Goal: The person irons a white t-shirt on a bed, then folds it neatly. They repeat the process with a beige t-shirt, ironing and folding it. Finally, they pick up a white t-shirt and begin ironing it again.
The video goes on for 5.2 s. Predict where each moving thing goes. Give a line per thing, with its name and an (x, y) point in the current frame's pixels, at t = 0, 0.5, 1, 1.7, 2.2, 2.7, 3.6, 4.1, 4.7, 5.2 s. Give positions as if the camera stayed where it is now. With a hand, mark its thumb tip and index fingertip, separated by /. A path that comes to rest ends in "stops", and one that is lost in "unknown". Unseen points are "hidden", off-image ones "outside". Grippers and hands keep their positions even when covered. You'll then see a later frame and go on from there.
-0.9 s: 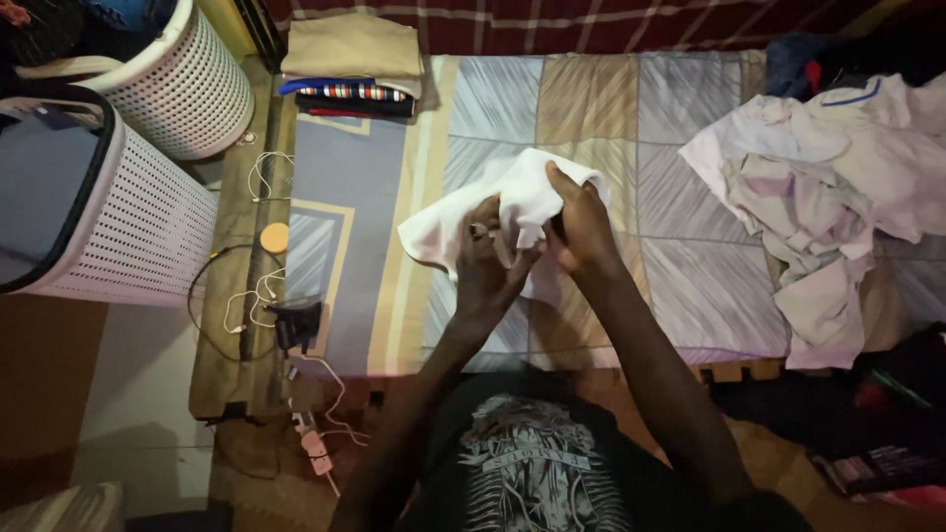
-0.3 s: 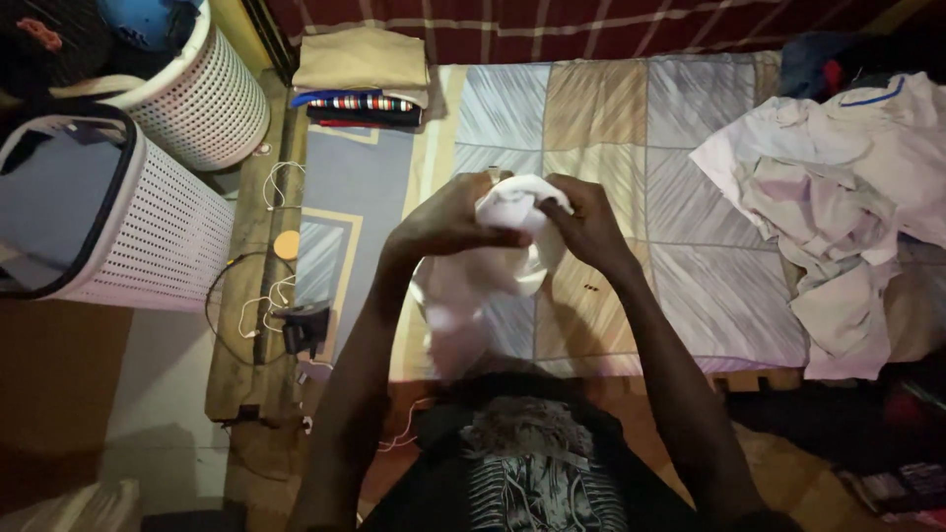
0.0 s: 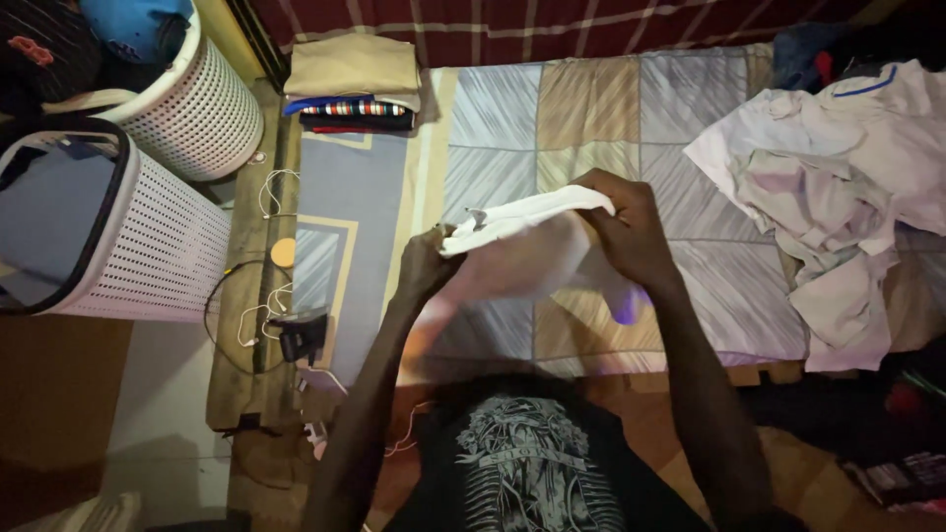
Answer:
white t-shirt: (520, 251) (562, 235) (558, 250) (491, 184) (483, 182) (482, 192) (490, 236) (495, 254) (464, 221) (464, 221)
black electric iron: (300, 335) (300, 335) (300, 335) (300, 335) (300, 335) (300, 335) (300, 335) (300, 335) (311, 337) (466, 319)
left hand: (459, 237)/(458, 223) (394, 214)/(395, 203) (358, 318)/(362, 301) (426, 270)/(406, 260) (418, 330)/(403, 323) (372, 300)/(365, 307) (397, 399)/(378, 417) (344, 401)/(338, 426) (311, 359)/(292, 376) (453, 356)/(454, 368)
right hand: (576, 199)/(570, 194) (737, 208)/(723, 183) (788, 252)/(770, 241) (592, 267)/(600, 259) (583, 292)/(585, 286) (636, 280)/(630, 287) (636, 375)/(643, 384) (634, 343)/(648, 344) (483, 358)/(490, 359) (445, 336)/(462, 344)

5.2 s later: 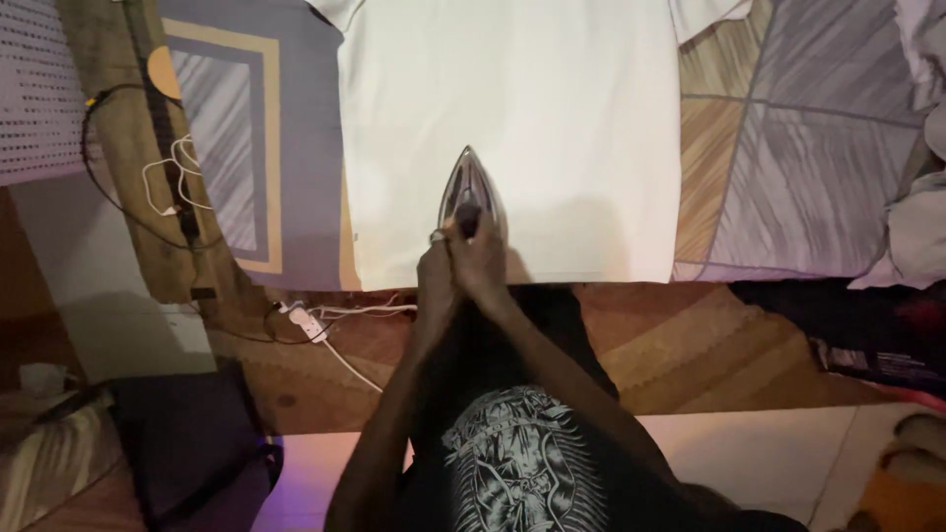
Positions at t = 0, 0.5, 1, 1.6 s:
black electric iron: (470, 204) (546, 203) (585, 221) (499, 228)
left hand: (446, 235)/(446, 246) (438, 191)/(423, 154) (419, 185)/(400, 149) (375, 187)/(375, 160)
right hand: (439, 225)/(460, 226) (535, 194)/(546, 208) (593, 204)/(598, 206) (488, 227)/(492, 228)

